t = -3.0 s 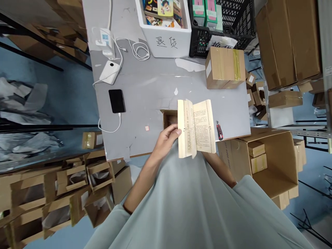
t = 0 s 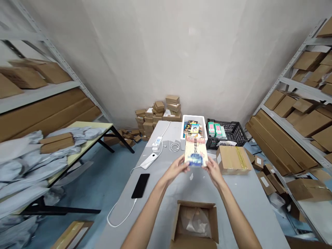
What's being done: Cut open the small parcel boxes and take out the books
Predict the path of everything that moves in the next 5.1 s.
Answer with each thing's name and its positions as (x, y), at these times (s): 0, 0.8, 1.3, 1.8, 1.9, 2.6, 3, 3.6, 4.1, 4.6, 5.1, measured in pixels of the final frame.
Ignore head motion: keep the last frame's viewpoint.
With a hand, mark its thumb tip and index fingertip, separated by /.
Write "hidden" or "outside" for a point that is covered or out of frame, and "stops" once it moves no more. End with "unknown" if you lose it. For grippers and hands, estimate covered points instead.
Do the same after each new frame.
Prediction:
cream paperback book with red and blue cover: (196, 151) (193, 131) stops
open cardboard box with plastic wrap inside: (196, 224) (196, 224) (196, 224) (204, 227) (204, 225) outside outside hidden hidden hidden hidden
left hand: (191, 162)/(191, 154) (170, 219)/(169, 208) (176, 224)/(176, 211) (185, 233)/(178, 223) (186, 235)/(179, 226) outside unknown
right hand: (205, 159)/(203, 154) (222, 208)/(219, 208) (220, 228)/(222, 222) (222, 236)/(225, 245) (221, 235)/(226, 245) outside outside unknown

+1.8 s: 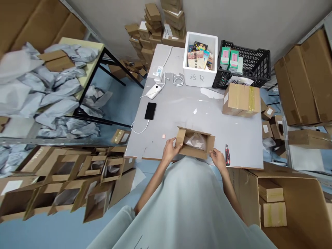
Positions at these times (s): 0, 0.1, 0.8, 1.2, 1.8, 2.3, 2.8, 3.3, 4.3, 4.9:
open cardboard box with plastic wrap inside: (195, 143) (193, 143) (78, 215) outside outside outside outside outside hidden hidden
left hand: (181, 144)/(177, 138) (182, 145)/(177, 140) (134, 180)/(136, 181) (74, 224)/(79, 224) outside outside outside outside (49, 226)/(69, 215) (192, 193)/(189, 189)
right hand: (209, 151)/(210, 155) (208, 150)/(211, 155) (174, 157)/(180, 156) (109, 188)/(128, 176) outside/(36, 215) outside outside outside (33, 233)/(46, 219) (198, 195)/(196, 184)

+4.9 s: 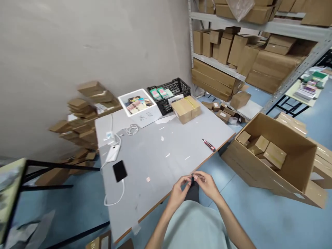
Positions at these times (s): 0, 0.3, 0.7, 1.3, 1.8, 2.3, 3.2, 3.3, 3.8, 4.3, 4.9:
small parcel box with yellow tape and white label: (192, 106) (192, 106) (192, 106) (188, 104) (190, 105) (204, 118) (174, 160) (176, 160) (173, 160) (174, 157) (175, 157)
left hand: (191, 181)/(190, 183) (202, 146)/(201, 148) (197, 131)/(197, 134) (188, 123)/(189, 130) (197, 117)/(198, 123) (186, 134)/(189, 137) (162, 171)/(161, 168) (163, 173)/(161, 169) (165, 175)/(160, 172) (164, 172)/(162, 170) (168, 175)/(166, 172)
right hand: (194, 175)/(191, 174) (206, 145)/(205, 145) (202, 124)/(201, 122) (187, 110)/(190, 105) (190, 110)/(192, 104) (208, 121)/(210, 117) (189, 161)/(180, 155) (188, 162)/(183, 151) (185, 157)/(187, 153) (184, 151)/(185, 150) (183, 159)/(188, 153)

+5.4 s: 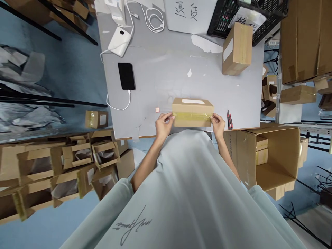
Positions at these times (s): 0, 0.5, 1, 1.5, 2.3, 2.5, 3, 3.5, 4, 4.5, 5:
small parcel box with yellow tape and white label: (192, 112) (189, 114) (189, 113) (191, 105) (191, 109) (195, 108) (199, 105) (192, 102) (192, 93) (190, 107) (190, 105)
right hand: (211, 116)/(211, 113) (206, 112)/(207, 112) (206, 111)/(206, 111) (206, 113)/(205, 116) (209, 114)/(206, 119) (215, 114)/(215, 114) (204, 115)/(209, 107) (198, 112)/(204, 103) (199, 112)/(203, 106) (192, 125)/(196, 118) (202, 92)/(199, 92)

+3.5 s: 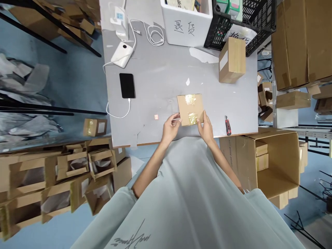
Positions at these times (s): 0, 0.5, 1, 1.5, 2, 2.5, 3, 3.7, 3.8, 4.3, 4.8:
small parcel box with yellow tape and white label: (190, 109) (190, 100) (188, 114) (188, 112) (190, 107) (193, 119) (198, 117) (199, 116) (193, 118) (189, 120) (193, 117)
left hand: (180, 120)/(179, 113) (180, 120)/(180, 112) (176, 126)/(179, 123) (178, 96)/(181, 100) (178, 109)/(178, 106) (181, 121)/(180, 118) (180, 119)/(181, 117) (183, 122)/(183, 117) (177, 124)/(176, 119) (173, 123)/(174, 123) (178, 122)/(176, 118)
right hand: (196, 119)/(202, 110) (198, 119)/(201, 113) (191, 132)/(194, 124) (199, 99)/(197, 100) (203, 113)/(202, 107) (201, 127)/(204, 117) (187, 126)/(190, 115) (213, 119)/(212, 115) (207, 121)/(206, 116) (203, 125)/(206, 121) (209, 119)/(208, 116)

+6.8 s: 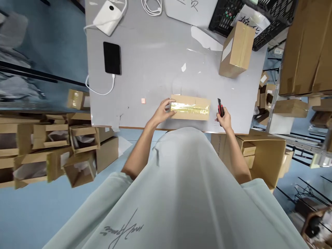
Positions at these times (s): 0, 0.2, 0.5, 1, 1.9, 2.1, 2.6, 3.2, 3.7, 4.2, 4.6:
small parcel box with yellow tape and white label: (190, 108) (190, 108) (188, 108) (188, 109) (191, 108) (191, 108) (189, 108) (183, 109) (186, 107) (192, 112) (189, 112)
red and black utility knife: (220, 109) (203, 107) (184, 109) (184, 109) (179, 108) (180, 109) (218, 110) (214, 116) (213, 109) (211, 109) (198, 113)
left hand: (176, 113)/(175, 103) (177, 113)/(177, 103) (178, 114)/(178, 103) (180, 115)/(180, 104) (179, 113)/(178, 102) (178, 113)/(178, 102) (177, 110)/(173, 101) (169, 103)/(164, 101) (167, 103)/(167, 105) (173, 103)/(174, 99) (176, 106)/(176, 101)
right hand: (216, 111)/(217, 110) (201, 109)/(203, 109) (183, 112)/(187, 110) (182, 111)/(188, 109) (183, 108)/(183, 108) (186, 108)/(185, 108) (218, 111)/(218, 110) (208, 113)/(209, 116) (204, 108)/(206, 111) (206, 110)/(207, 112) (196, 117)/(199, 111)

